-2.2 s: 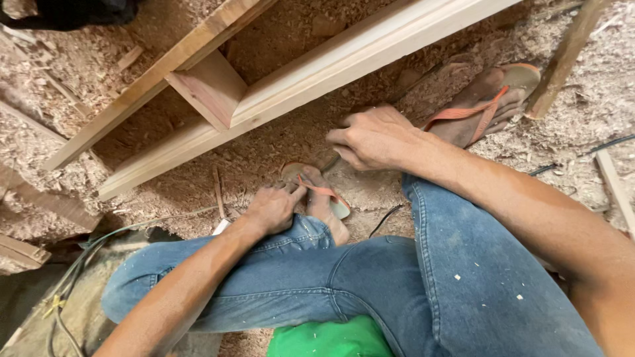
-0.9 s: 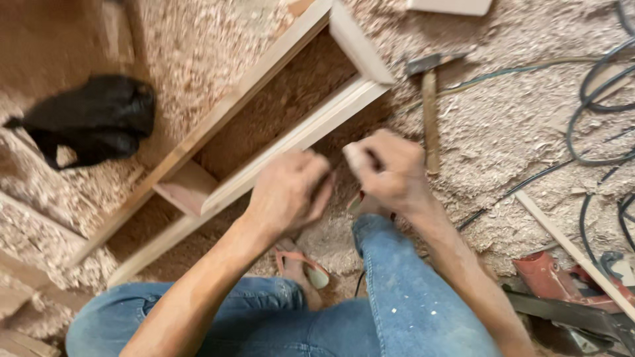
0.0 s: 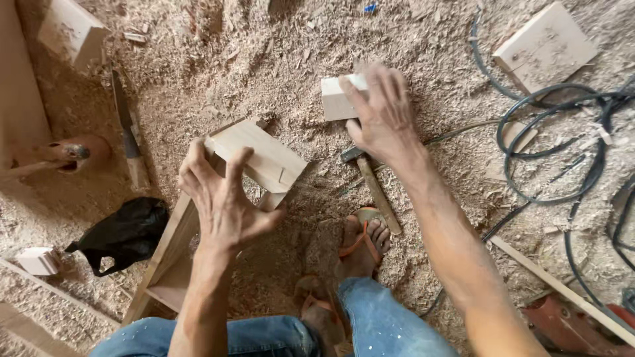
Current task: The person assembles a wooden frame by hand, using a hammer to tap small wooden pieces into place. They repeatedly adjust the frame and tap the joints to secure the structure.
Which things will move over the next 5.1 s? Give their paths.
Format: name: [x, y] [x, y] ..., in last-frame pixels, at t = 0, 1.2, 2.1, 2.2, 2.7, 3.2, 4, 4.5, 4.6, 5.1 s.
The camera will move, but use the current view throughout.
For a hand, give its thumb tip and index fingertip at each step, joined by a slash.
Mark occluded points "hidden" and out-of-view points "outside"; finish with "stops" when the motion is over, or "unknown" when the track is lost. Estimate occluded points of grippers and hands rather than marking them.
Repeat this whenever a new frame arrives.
long wooden frame: [203, 233] [210, 223] [224, 211] [224, 211] [233, 218] stops
wooden-handled hammer: [370, 180] [370, 180] [370, 180] [370, 180] [370, 180] [370, 180] [373, 167] [356, 172] [412, 126] [353, 180]
square wooden block: [545, 49] [525, 53] [303, 142] stops
small pale beveled wood block: [346, 97] [374, 82] stops
left hand: [278, 194]/[245, 146] [279, 199]/[249, 145] [292, 190]/[272, 143] [294, 190]/[270, 145] [267, 164]/[293, 153] [270, 161]/[289, 156] [266, 164]/[294, 159] [271, 166]/[293, 160] [276, 169]/[296, 163] [273, 167]/[285, 161]
right hand: [349, 124]/[344, 77] [477, 57]/[558, 1] [349, 180]/[363, 163] [354, 182]/[369, 166] [307, 188]/[311, 177] [308, 190]/[314, 183] [373, 183]/[375, 177] [365, 184]/[353, 165] [396, 150]/[382, 134] [395, 163]/[381, 165]

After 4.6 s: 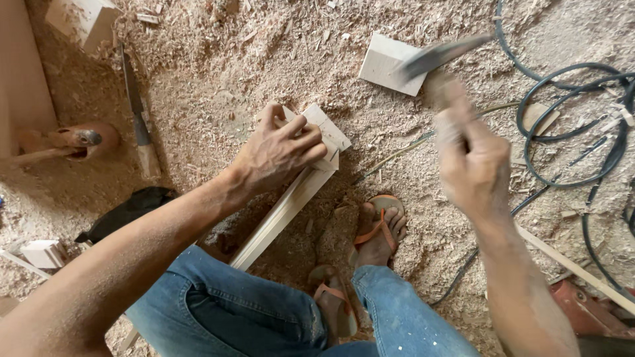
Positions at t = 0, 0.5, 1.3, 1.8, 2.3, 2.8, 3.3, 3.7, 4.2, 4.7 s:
long wooden frame: [258, 208] [256, 209] [259, 205] [257, 210] [253, 215] [249, 219] [248, 219] [247, 221] [245, 213] [250, 203]
wooden-handled hammer: [449, 94] [380, 159] [364, 163] [369, 173] [492, 98] [357, 171] [437, 114] [366, 161] [397, 128] [393, 145]
left hand: [299, 152]/[319, 146] [296, 150]/[307, 144] [287, 154]/[308, 141] [296, 156]/[316, 140] [290, 151]/[322, 140] [307, 142]/[308, 136] [300, 147]/[307, 138] [300, 143]/[304, 134] [299, 128]/[306, 117] [302, 107]/[310, 97]
right hand: [430, 121]/[414, 106] [423, 140]/[406, 144] [380, 181]/[369, 161] [402, 169]/[397, 172] [460, 140]/[443, 159] [375, 170]/[375, 141] [410, 148]/[416, 110] [376, 180]/[366, 159] [401, 156]/[407, 120] [398, 171]/[401, 137]

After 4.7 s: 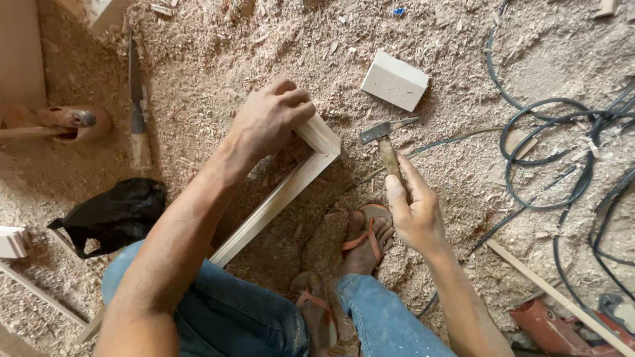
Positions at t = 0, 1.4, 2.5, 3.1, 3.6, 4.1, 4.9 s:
long wooden frame: [243, 203] [211, 160] [280, 99] [191, 128] [164, 185] [168, 190] [150, 185]
wooden-handled hammer: [390, 157] [373, 126] [405, 121] [385, 135] [386, 130] [412, 128] [374, 150]
left hand: [304, 116]/[313, 107] [310, 110]/[329, 97] [310, 91]/[324, 80] [307, 95]/[315, 89] [307, 98]/[312, 98] [304, 96]/[313, 101] [301, 100]/[305, 106]
right hand: [391, 182]/[394, 152] [392, 123]/[387, 90] [406, 138]/[404, 114] [404, 138]/[399, 116] [394, 136]/[391, 111] [421, 143]/[415, 121] [388, 162]/[377, 127]

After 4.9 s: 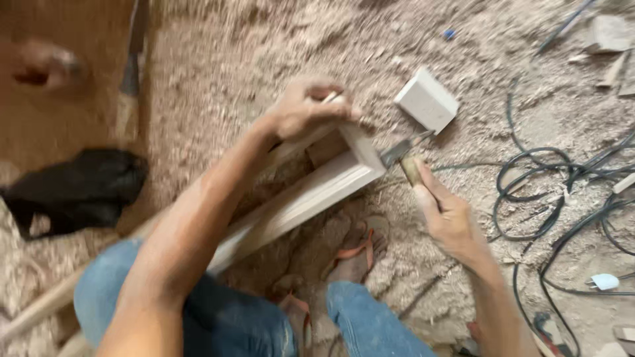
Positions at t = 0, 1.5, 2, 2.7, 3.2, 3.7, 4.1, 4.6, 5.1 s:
long wooden frame: [243, 213] outside outside outside [242, 314] [272, 296] [290, 287] [293, 278] [328, 254]
wooden-handled hammer: [411, 172] [398, 189] [364, 178] [378, 135] [407, 140] [401, 143] [403, 144] [399, 144] [434, 152]
left hand: [356, 108]/[349, 111] [115, 185]/[103, 175] [104, 181]/[95, 183] [103, 176]/[94, 179] [94, 179]/[81, 184] [77, 177]/[68, 177] [355, 92]/[353, 104] [369, 105]/[375, 105] [370, 114]/[360, 108]
right hand: [423, 185]/[418, 150] [398, 208]/[407, 174] [363, 200]/[377, 168] [360, 153]/[376, 148] [374, 153]/[394, 145] [374, 153]/[393, 144] [373, 154]/[396, 145] [366, 155]/[388, 148] [402, 169]/[411, 182]

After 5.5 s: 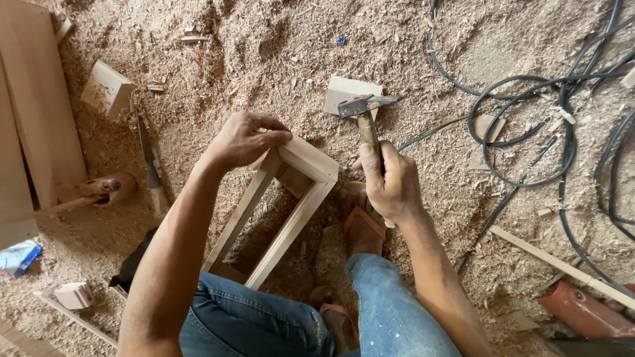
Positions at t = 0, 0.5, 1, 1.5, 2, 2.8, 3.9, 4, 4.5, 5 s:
long wooden frame: [253, 238] [252, 237] [251, 238] [250, 243] [249, 246] [231, 251] [214, 266] stops
wooden-handled hammer: [368, 134] [370, 134] [369, 132] [352, 112] [320, 136] [309, 123] [332, 151] [335, 151] [334, 153] [346, 138]
left hand: [285, 137]/[287, 135] [276, 124]/[277, 115] [285, 130]/[281, 137] [289, 135]/[288, 137] [286, 137]/[286, 145] [279, 135]/[278, 134] [304, 212]/[245, 156] [304, 213]/[246, 157] [309, 211]/[245, 158] [314, 214]/[261, 154]
right hand: [363, 151]/[364, 162] [372, 149]/[367, 156] [369, 152]/[366, 154] [357, 135]/[355, 106] [340, 141]/[331, 117] [322, 137]/[312, 113] [306, 181]/[314, 168] [309, 181]/[316, 172] [309, 182]/[320, 179] [324, 155]/[332, 147]

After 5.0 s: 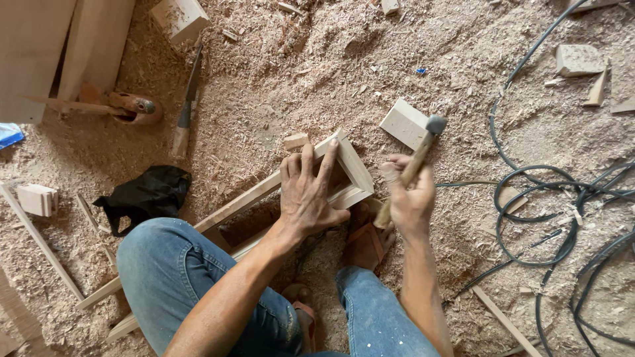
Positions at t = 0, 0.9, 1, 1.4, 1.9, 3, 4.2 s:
wooden-handled hammer: [415, 161] [419, 128] [451, 135] [374, 158] [424, 135] [453, 111] [383, 156]
left hand: [342, 216]/[329, 142] [344, 216]/[317, 143] [343, 215]/[317, 144] [343, 214]/[319, 144] [348, 217]/[319, 145] [336, 216]/[308, 154] [339, 225]/[311, 156]
right hand: [389, 167]/[395, 163] [408, 161]/[417, 128] [416, 160]/[429, 127] [397, 175]/[394, 140] [402, 159]/[396, 124] [431, 146]/[440, 116] [386, 183]/[393, 151]

